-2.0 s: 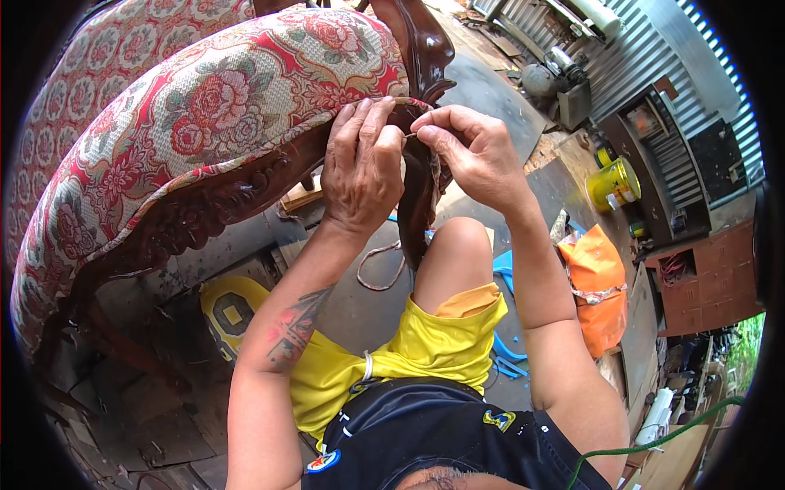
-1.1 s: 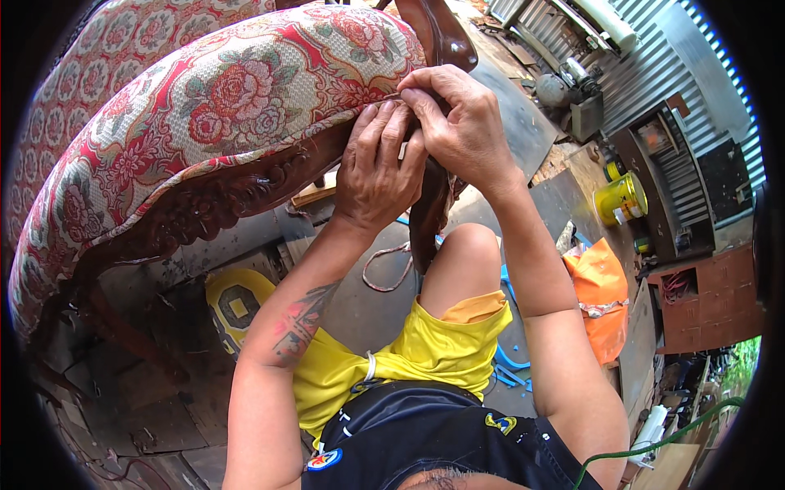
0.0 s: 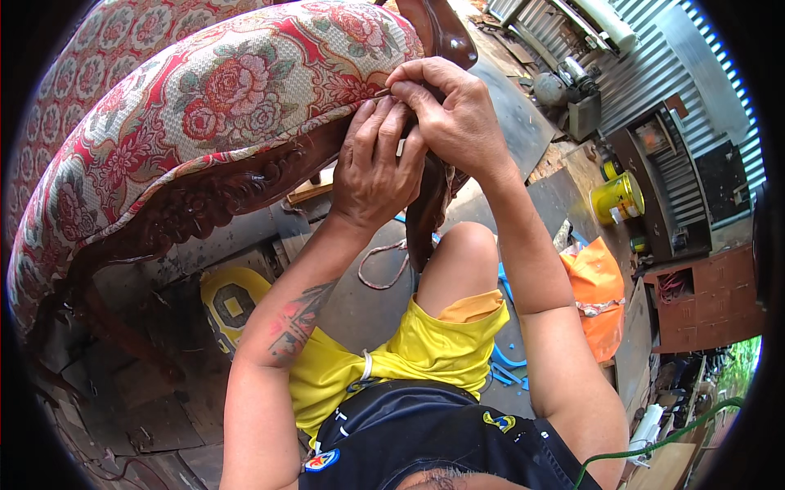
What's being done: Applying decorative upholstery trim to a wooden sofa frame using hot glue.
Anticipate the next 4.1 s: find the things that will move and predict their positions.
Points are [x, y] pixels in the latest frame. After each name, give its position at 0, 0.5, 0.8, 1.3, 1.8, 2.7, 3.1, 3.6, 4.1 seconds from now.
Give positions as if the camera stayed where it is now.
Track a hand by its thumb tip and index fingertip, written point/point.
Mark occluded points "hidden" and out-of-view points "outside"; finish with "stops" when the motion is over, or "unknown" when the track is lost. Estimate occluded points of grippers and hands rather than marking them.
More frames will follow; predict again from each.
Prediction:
floral fabric trim cord: [378, 98] [379, 97] [377, 98] [380, 97] [428, 101] [389, 97] [428, 104] [431, 104] [436, 107]
small thin stick: [383, 92] [388, 93] [383, 91] [388, 92] [419, 84] [398, 91] [437, 150] [431, 149] [486, 128]
left hand: [415, 142]/[413, 118] [414, 144]/[413, 119] [416, 142]/[411, 114] [418, 143]/[415, 118] [420, 141]/[418, 121] [411, 141]/[412, 127] [418, 147]/[417, 138] [413, 151]/[419, 137] [415, 170]/[420, 159]
right hand: [404, 87]/[396, 82] [408, 86]/[402, 83] [402, 84]/[397, 81] [408, 86]/[401, 81] [434, 85]/[427, 86] [411, 91]/[409, 74] [450, 141]/[449, 129] [438, 149]/[435, 145] [506, 126]/[495, 117]

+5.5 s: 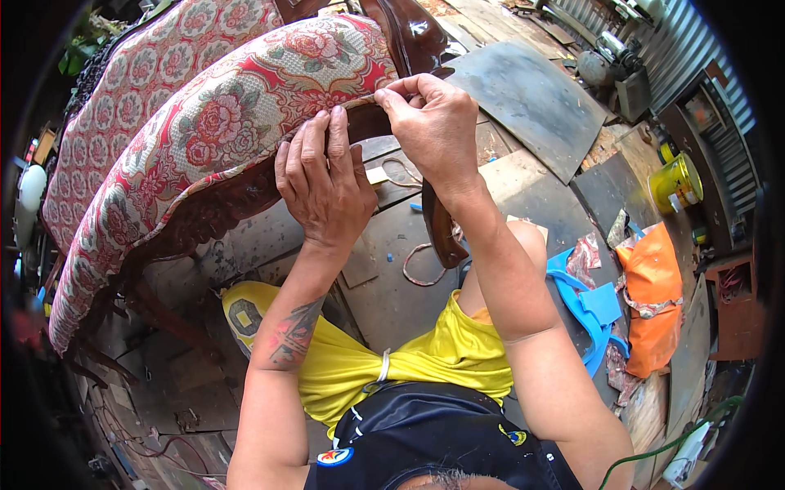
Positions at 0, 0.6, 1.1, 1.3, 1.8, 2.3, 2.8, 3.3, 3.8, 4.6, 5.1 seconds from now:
floral fabric trim cord: [368, 99] [399, 94] [402, 95] [384, 97] [389, 96] [386, 98] [379, 96] [382, 98] [378, 98] [416, 99] [416, 99]
left hand: [354, 145]/[341, 109] [373, 140]/[378, 104] [393, 139]/[386, 100] [390, 137]/[391, 101] [410, 191]/[417, 176] [342, 182]/[342, 153] [340, 162]/[323, 127] [377, 204]/[383, 187] [372, 230]/[360, 231] [264, 190]/[251, 177] [236, 166]/[215, 163]
right hand: [388, 91]/[388, 96] [426, 97]/[429, 97] [414, 101]/[423, 105] [406, 93]/[419, 101] [407, 90]/[427, 99] [398, 91]/[432, 100] [397, 92]/[431, 99] [400, 90]/[434, 100] [391, 92]/[431, 102] [515, 95]/[504, 122] [457, 99]/[458, 115]

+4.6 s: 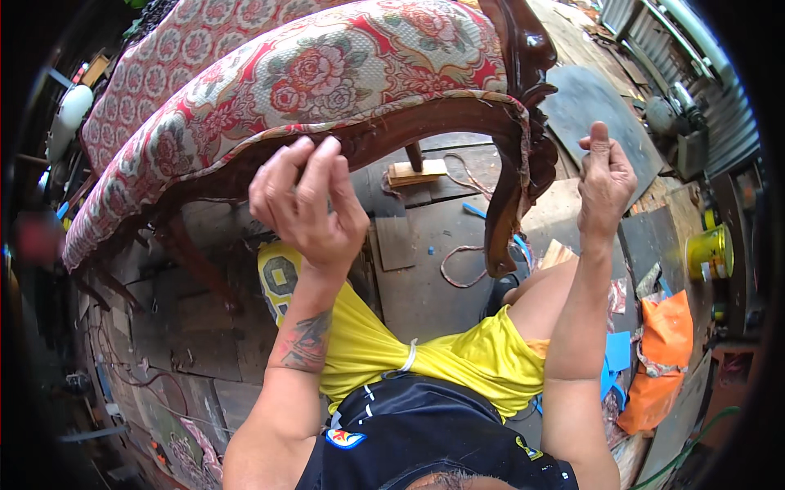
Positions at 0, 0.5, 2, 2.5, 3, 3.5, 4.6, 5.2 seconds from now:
left hand: [339, 156]/[331, 140] [310, 125]/[288, 117] [329, 123]/[302, 103] [349, 113]/[322, 91] [362, 106]/[337, 85] [392, 94]/[368, 77] [402, 92]/[378, 72] [420, 92]/[394, 71]
right hand: [596, 126]/[580, 148] [544, 115]/[539, 130] [531, 122]/[528, 141] [531, 124]/[528, 139] [536, 124]/[533, 143] [533, 124]/[530, 141] [534, 125]/[530, 133] [525, 123]/[522, 141]

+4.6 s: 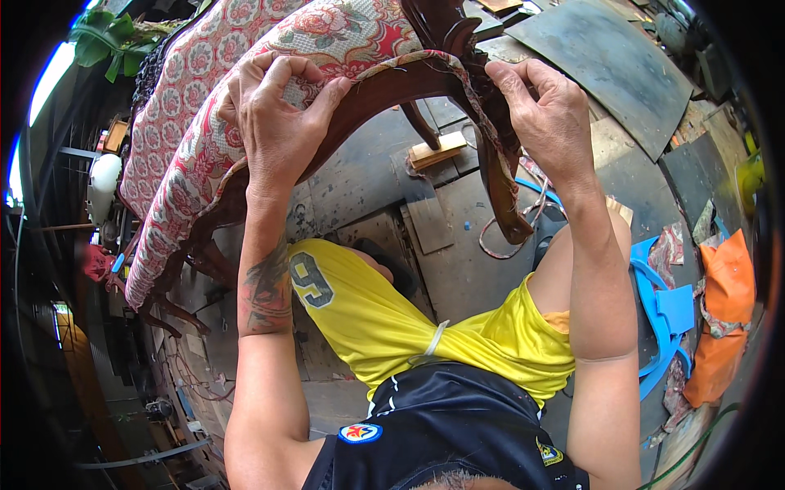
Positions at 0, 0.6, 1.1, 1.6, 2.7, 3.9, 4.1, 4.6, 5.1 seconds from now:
left hand: [346, 86]/[317, 77] [363, 79]/[329, 70] [358, 116]/[355, 85] [402, 114]/[386, 76] [279, 189]/[246, 165] [303, 215]/[297, 210] [276, 228]/[277, 228] [333, 275]/[344, 268] [329, 294]/[351, 295]
right hand: [492, 69]/[498, 80] [483, 70]/[494, 91] [485, 71]/[498, 91] [500, 69]/[510, 88] [497, 72]/[514, 83] [609, 333]/[610, 328] [592, 329]/[593, 326] [580, 324]/[583, 320] [627, 340]/[629, 337]

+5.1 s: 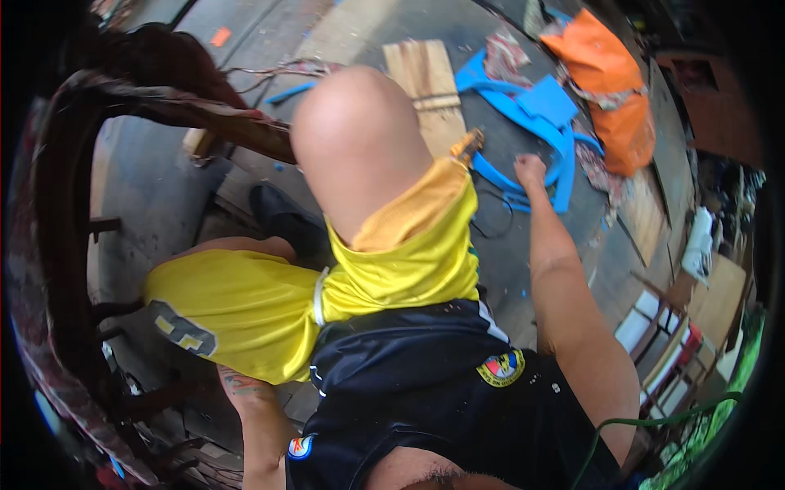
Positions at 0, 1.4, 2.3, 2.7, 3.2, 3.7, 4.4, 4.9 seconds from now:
floral fabric trim cord: [166, 96] [224, 45] outside outside [265, 28] [254, 4] [237, 37] outside
left hand: [219, 342]/[234, 326] [169, 238]/[186, 230] [77, 101]/[66, 96] stops
right hand: [519, 162]/[518, 158] [185, 77]/[193, 63] outside outside [159, 32]/[173, 77] [172, 29]/[185, 44] [147, 72]/[175, 77] outside

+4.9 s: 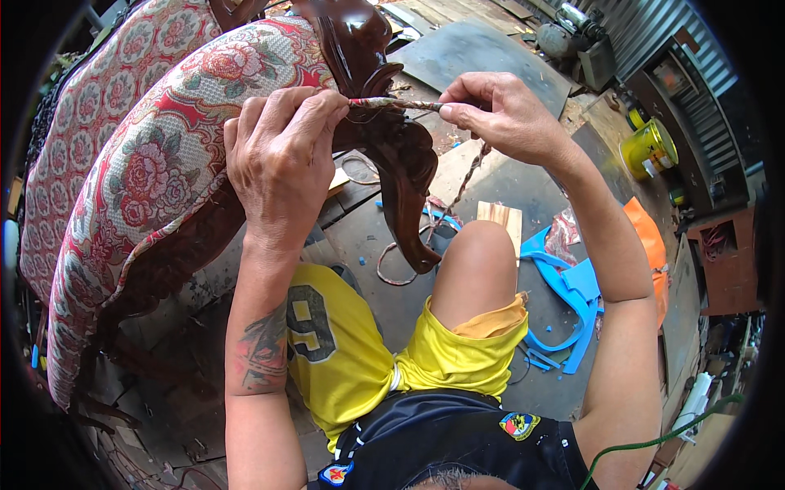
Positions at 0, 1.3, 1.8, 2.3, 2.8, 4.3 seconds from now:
floral fabric trim cord: [417, 105] [512, 134] [520, 119] [521, 156] [514, 148] [454, 106]
left hand: [339, 111]/[339, 100] [415, 110]/[420, 100] [413, 117]/[416, 106] [410, 113]/[414, 103] [427, 126]/[433, 114] [328, 101]/[334, 85]
right hand: [444, 111]/[447, 109] [554, 170]/[533, 177] [572, 136]/[557, 129] [570, 187]/[570, 180] [564, 172]/[555, 173] [505, 121]/[497, 114]

